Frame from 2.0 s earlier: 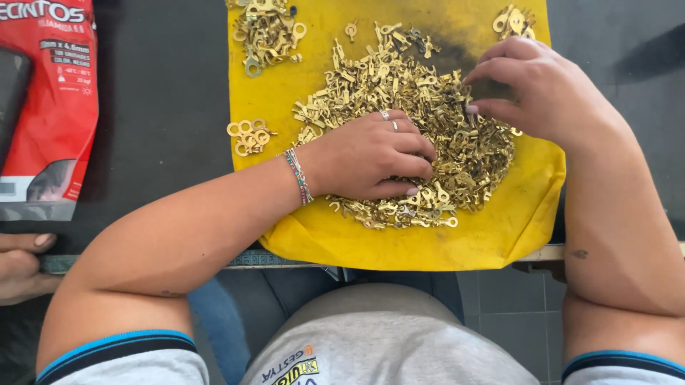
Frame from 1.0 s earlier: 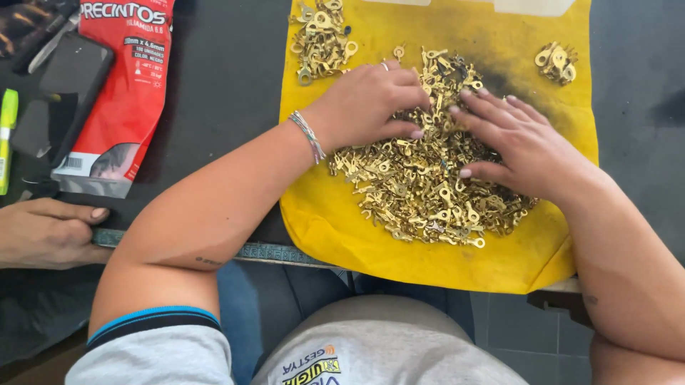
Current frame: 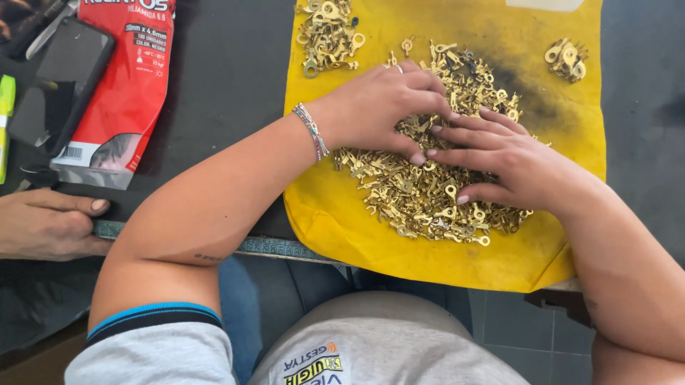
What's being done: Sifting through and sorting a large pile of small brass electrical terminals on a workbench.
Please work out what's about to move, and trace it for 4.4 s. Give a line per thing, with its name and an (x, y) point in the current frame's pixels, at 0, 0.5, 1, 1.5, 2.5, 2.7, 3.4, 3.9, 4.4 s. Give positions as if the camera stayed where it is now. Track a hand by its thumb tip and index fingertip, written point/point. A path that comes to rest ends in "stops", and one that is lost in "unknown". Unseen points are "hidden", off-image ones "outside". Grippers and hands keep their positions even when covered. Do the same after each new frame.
brass ring terminal: hidden hidden hidden hidden (403, 177) (403, 177) (405, 150) (406, 130) (456, 156)
left hand: (419, 160)/(442, 114) (402, 152)/(407, 137) (418, 111)/(409, 111) (309, 147)/(309, 122) (398, 202)/(444, 140) (388, 192)/(404, 156) (386, 163)/(403, 160) (419, 153)/(417, 150) (450, 149)/(447, 149)
right hand: (460, 201)/(432, 149) (469, 186)/(450, 146) (470, 185)/(452, 145) (472, 187)/(451, 146) (458, 224)/(442, 165) (463, 218)/(447, 157) (465, 216)/(442, 154) (464, 217)/(439, 153) (463, 161)/(463, 148)

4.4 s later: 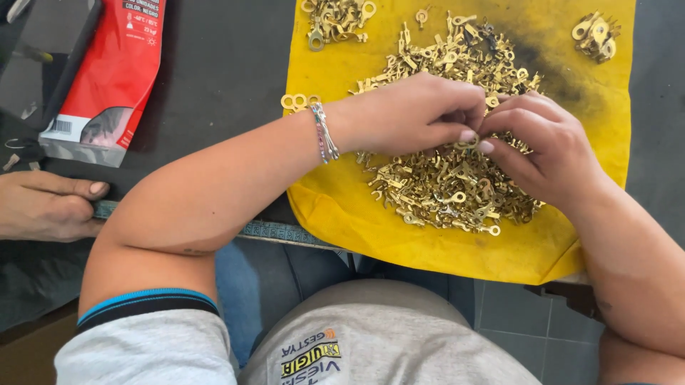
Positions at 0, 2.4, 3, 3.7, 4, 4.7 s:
large pile of brass terminals: (455, 144) (455, 144) (466, 135) (477, 134) (479, 134) (471, 134)
left hand: (467, 134)/(464, 133) (438, 34)/(402, 13) (440, 174)/(478, 134) (439, 207)/(481, 172) (403, 183)/(448, 178) (414, 172)/(447, 167)
right hand: (480, 147)/(481, 133) (506, 122)/(526, 112) (484, 188)/(513, 158) (505, 127)/(522, 115) (506, 132)/(512, 110) (500, 181)/(489, 182)

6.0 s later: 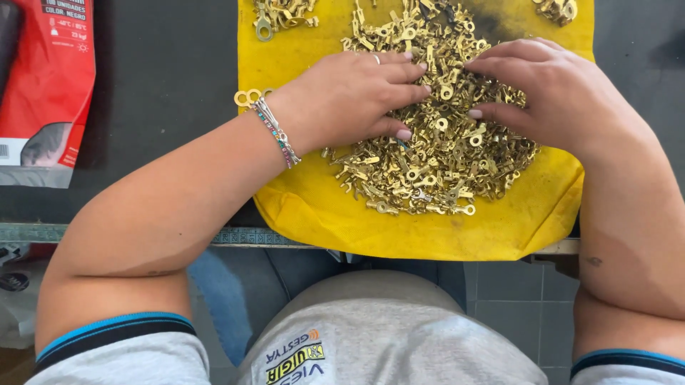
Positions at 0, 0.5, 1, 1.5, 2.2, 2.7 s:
large pile of brass terminals: (437, 112) (436, 108) (427, 106) (419, 104) (423, 110) (423, 110)
left hand: (407, 138)/(427, 90) (402, 172)/(431, 107) (422, 204)/(451, 132) (425, 207)/(455, 135) (417, 215)/(456, 136) (411, 217)/(455, 137)
right hand: (474, 114)/(469, 65) (469, 114)/(460, 52) (469, 103)/(463, 83) (449, 74)/(449, 52) (441, 71)/(441, 62) (434, 67)/(435, 60)

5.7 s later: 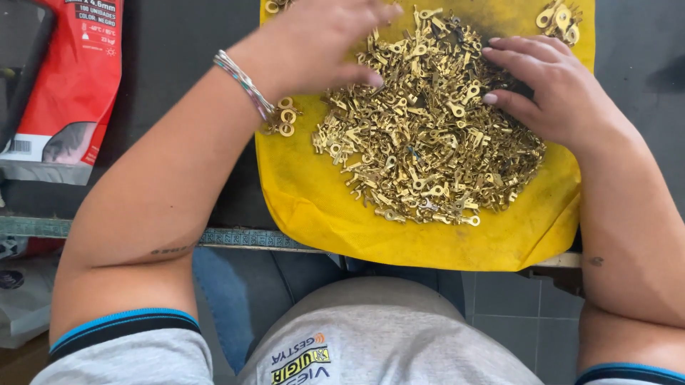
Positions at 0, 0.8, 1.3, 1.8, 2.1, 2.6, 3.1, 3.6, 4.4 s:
right hand: (489, 98)/(486, 51) (485, 101)/(483, 90) (481, 110)/(478, 99) (475, 143)/(473, 128) (472, 134)/(473, 121) (473, 137)/(475, 122) (470, 174)/(458, 128) (464, 117)/(465, 98) (467, 201)/(445, 89)

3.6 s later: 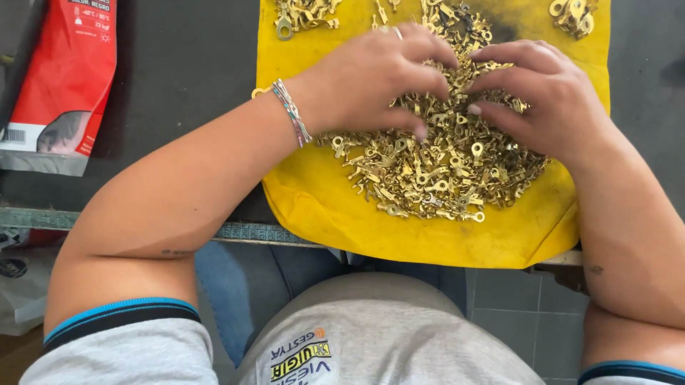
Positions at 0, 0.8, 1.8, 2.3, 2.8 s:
left hand: (423, 137)/(444, 91) (417, 182)/(464, 91) (413, 157)/(465, 92) (410, 183)/(475, 111) (389, 150)/(439, 81)
right hand: (470, 110)/(472, 90) (471, 196)/(452, 80) (470, 169)/(459, 65) (489, 203)/(460, 75) (474, 133)/(476, 52)

